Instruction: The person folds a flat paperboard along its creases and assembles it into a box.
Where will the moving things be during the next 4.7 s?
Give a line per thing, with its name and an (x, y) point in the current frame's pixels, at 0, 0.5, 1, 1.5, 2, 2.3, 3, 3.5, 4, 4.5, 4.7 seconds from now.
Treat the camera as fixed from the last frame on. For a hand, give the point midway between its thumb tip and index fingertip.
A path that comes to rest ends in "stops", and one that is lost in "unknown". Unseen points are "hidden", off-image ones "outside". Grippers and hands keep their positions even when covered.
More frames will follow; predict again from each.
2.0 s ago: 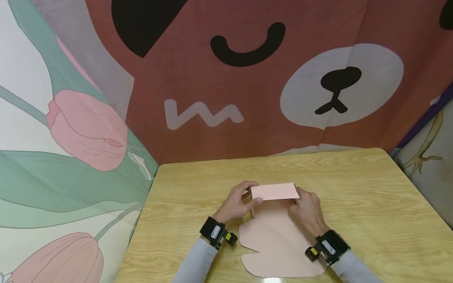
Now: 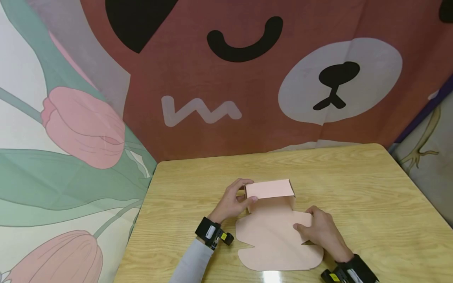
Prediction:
right hand: (303, 223) (302, 220) (301, 217) (297, 209) (294, 209) (293, 226) (298, 224) (302, 220) (297, 228) stops

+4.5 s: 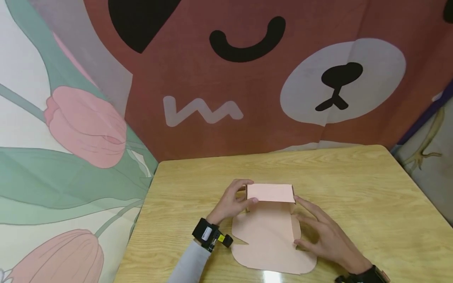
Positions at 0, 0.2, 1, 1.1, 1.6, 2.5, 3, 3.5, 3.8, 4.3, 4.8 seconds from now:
left hand: (257, 192) (257, 190) (246, 206) (246, 208) (248, 216) (249, 221) (248, 220) (248, 222) (248, 224) (248, 225) (253, 222)
right hand: (297, 230) (297, 231) (302, 221) (302, 219) (304, 216) (301, 223) (301, 225) (300, 224) (300, 225) (292, 232) (291, 233)

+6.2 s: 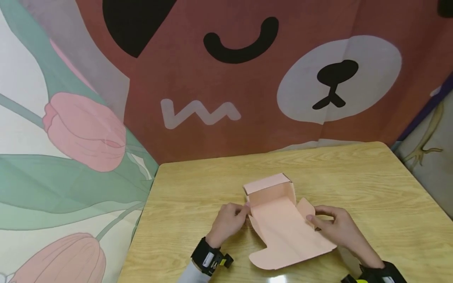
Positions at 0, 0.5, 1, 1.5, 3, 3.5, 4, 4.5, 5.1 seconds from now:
pink paperboard box: (280, 221) (289, 226) (288, 226) (281, 222) (273, 208) (276, 202) stops
left hand: (251, 212) (257, 196) (260, 219) (259, 210) (266, 213) (271, 219) (275, 227) (254, 209) (254, 196)
right hand: (309, 213) (314, 211) (312, 208) (313, 220) (293, 207) (285, 215) (290, 210) (293, 205) (296, 198)

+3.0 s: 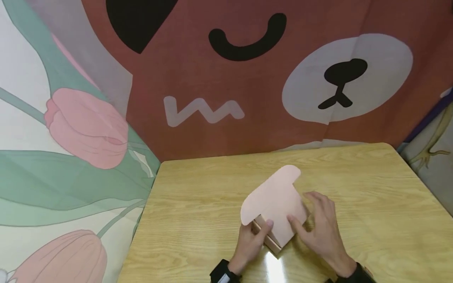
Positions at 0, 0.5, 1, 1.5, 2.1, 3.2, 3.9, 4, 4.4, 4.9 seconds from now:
left hand: (269, 214) (274, 219) (279, 228) (257, 209) (257, 196) (256, 201) (258, 206) stops
right hand: (297, 208) (289, 216) (294, 211) (297, 206) (300, 199) (300, 203) (299, 209) stops

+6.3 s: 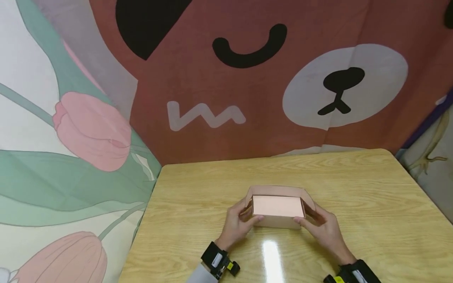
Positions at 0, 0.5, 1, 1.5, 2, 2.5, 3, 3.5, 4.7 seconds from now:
right hand: (301, 208) (303, 207) (308, 203) (306, 201) (306, 205) (305, 205) (305, 204) (303, 207) (299, 210)

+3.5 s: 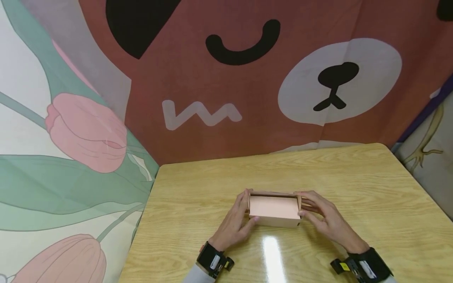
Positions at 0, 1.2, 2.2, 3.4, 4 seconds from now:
left hand: (254, 204) (255, 204) (255, 209) (254, 215) (254, 215)
right hand: (300, 203) (296, 206) (296, 211) stops

